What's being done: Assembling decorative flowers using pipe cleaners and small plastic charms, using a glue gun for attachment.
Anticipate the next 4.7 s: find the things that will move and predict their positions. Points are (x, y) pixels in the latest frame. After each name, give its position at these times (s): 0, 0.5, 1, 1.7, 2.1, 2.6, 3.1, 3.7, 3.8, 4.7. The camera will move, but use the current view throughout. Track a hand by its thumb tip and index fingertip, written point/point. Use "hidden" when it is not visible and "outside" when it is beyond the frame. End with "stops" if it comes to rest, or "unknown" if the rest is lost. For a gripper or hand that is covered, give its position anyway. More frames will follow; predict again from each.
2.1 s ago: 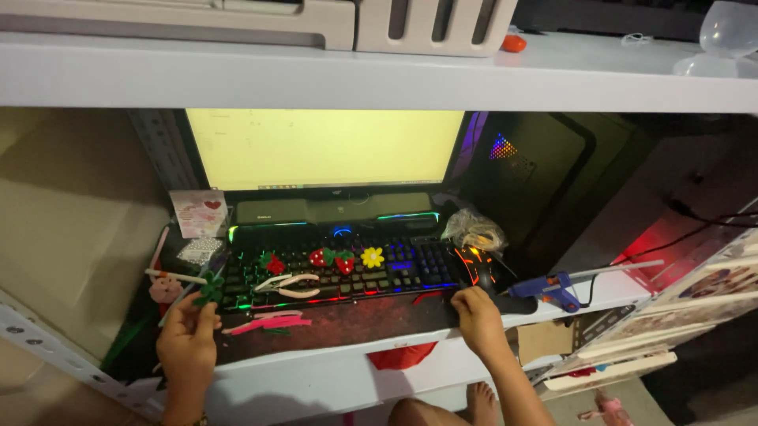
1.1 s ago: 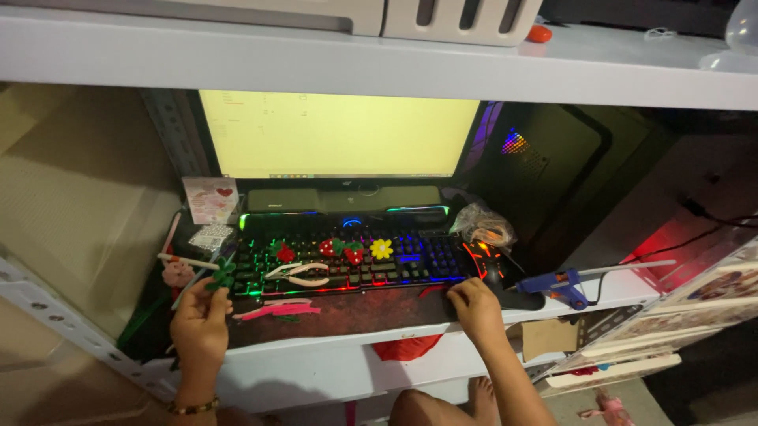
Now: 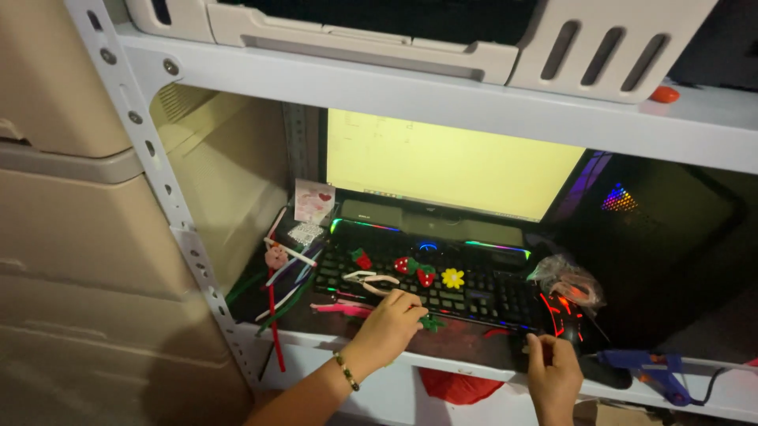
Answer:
pink card with red heart: (314, 200) (314, 200) (314, 200) (315, 197) (315, 197) (314, 199) (315, 199) (315, 200) (315, 200) (385, 269)
red pipe cleaner strawberry clip: (426, 276) (426, 276) (426, 276) (426, 276) (426, 276) (425, 277) (430, 276) (446, 267) (451, 266) (467, 306)
left hand: (419, 323)/(426, 314) (336, 215)/(339, 204) (309, 197)/(304, 183) (307, 196)/(294, 186) (307, 194)/(293, 184) (307, 202)/(290, 192) (295, 201)/(294, 197) (295, 200)/(292, 201) (293, 199)/(292, 200) (360, 282)/(365, 263)
right hand: (535, 341)/(540, 342) (540, 341)/(543, 339) (540, 346)/(541, 349) (407, 269)/(410, 256) (435, 262)/(429, 256) (429, 274)/(427, 267) (434, 278)/(438, 271) (459, 268)/(458, 265) (463, 268)/(462, 264) (467, 308)/(462, 287)

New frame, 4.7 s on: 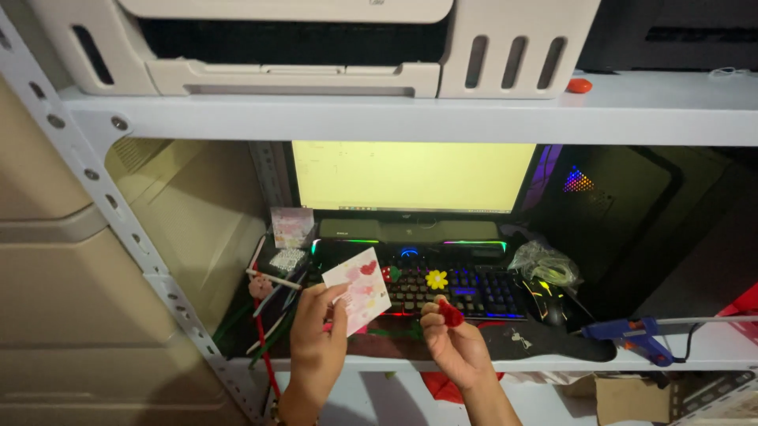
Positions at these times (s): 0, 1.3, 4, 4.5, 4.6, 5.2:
pink card with red heart: (358, 290) (299, 289) (305, 296) (305, 292) stops
red pipe cleaner strawberry clip: (450, 314) hidden (407, 286) stops
left hand: (342, 306)/(344, 287) (288, 303)/(279, 290) (286, 305)/(273, 297) (286, 302)/(275, 294) stops
right hand: (451, 316)/(444, 296) (400, 271)/(395, 265) unknown

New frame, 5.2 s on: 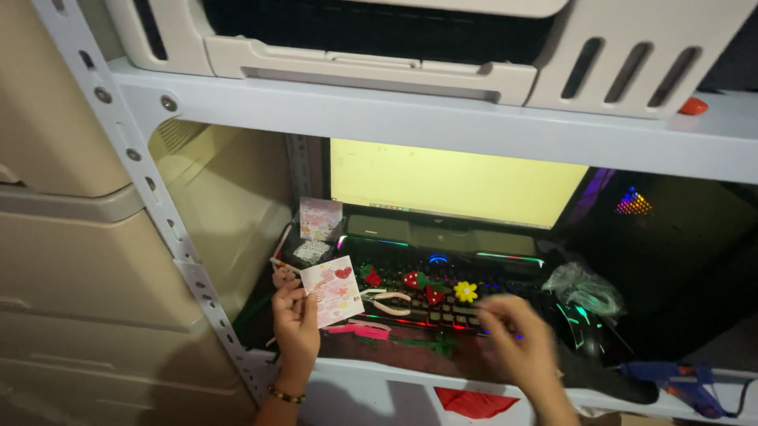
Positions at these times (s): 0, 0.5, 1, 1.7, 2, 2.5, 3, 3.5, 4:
pink card with red heart: (332, 291) (325, 290) (327, 294) (340, 300) (373, 319) (389, 351) (405, 361) (403, 361) (396, 356)
red pipe cleaner strawberry clip: (415, 280) (409, 281) (430, 295) (457, 317) (425, 330) (416, 359) (421, 369) (415, 368) (412, 361)
left hand: (315, 301)/(303, 291) (308, 299)/(294, 284) (311, 301)/(297, 285) (323, 305)/(311, 288) (352, 324)/(350, 308) (363, 349)/(366, 329) (378, 363)/(380, 339) (382, 366)/(387, 344) (379, 358)/(385, 334)
right hand: (490, 320)/(491, 310) (416, 291)/(413, 270) (439, 300)/(434, 284) (476, 320)/(470, 309) (447, 334)/(443, 320) (439, 362)/(443, 351) (443, 370)/(451, 364) (438, 367)/(444, 345) (438, 364)/(439, 350)

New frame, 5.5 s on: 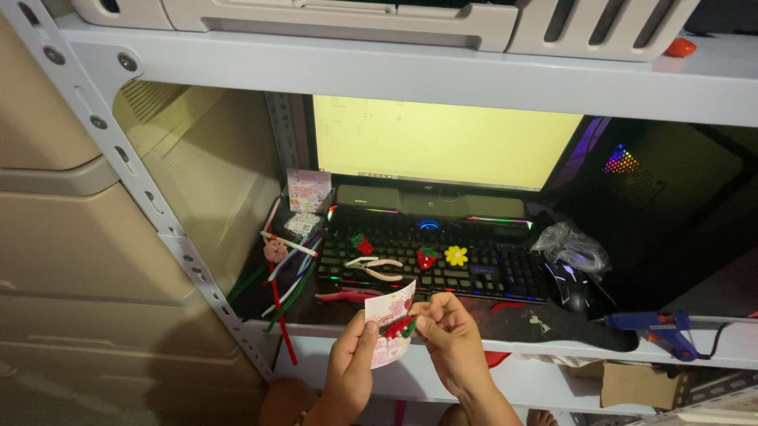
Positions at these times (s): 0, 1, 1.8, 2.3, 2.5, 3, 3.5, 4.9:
pink card with red heart: (390, 324) (402, 325) (400, 322) (404, 312) (406, 310) (410, 303) (413, 303) (419, 301)
red pipe cleaner strawberry clip: (399, 328) (403, 323) (400, 320) (403, 309) (406, 308) (412, 301) (415, 303) (422, 305)
left hand: (373, 329)/(391, 315) (363, 304)/(377, 294) (384, 296)/(386, 284) (383, 295)/(387, 288) (387, 296)/(391, 290) (386, 294)/(388, 284) (388, 295)/(387, 283) (392, 300)/(393, 285)
right hand: (419, 323)/(435, 318) (413, 313)/(407, 299) (414, 300)/(413, 298) (415, 304)/(415, 283) (413, 305)/(414, 286) (421, 297)/(421, 284) (420, 301)/(413, 297) (418, 303)/(410, 302)

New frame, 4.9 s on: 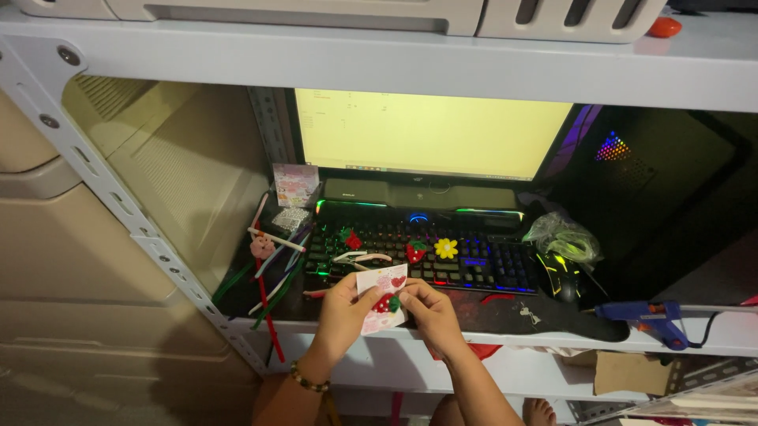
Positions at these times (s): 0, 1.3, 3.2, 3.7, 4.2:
pink card with red heart: (383, 298) (378, 301) (293, 252) stops
red pipe cleaner strawberry clip: (385, 303) (376, 305) (291, 251) stops
right hand: (404, 298)/(396, 296) (406, 291)/(403, 281) unknown

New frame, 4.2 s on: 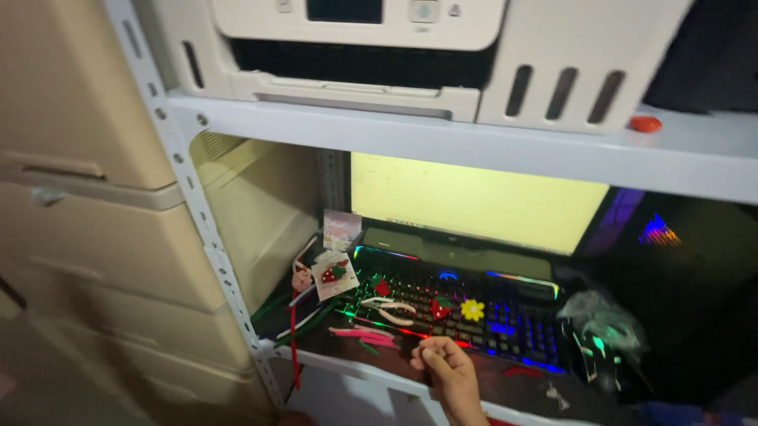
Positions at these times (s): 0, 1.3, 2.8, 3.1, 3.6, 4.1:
green pipe cleaner flower: hidden (453, 347) (378, 327) stops
left hand: (84, 297)/(108, 284) (432, 350)/(443, 336) (361, 321)/(358, 312) (422, 346)/(418, 342) (442, 354)/(441, 349) (441, 354)/(442, 348)
right hand: (428, 355)/(424, 346) (474, 366)/(471, 363) (466, 351)/(472, 355) (467, 362)/(468, 357) stops

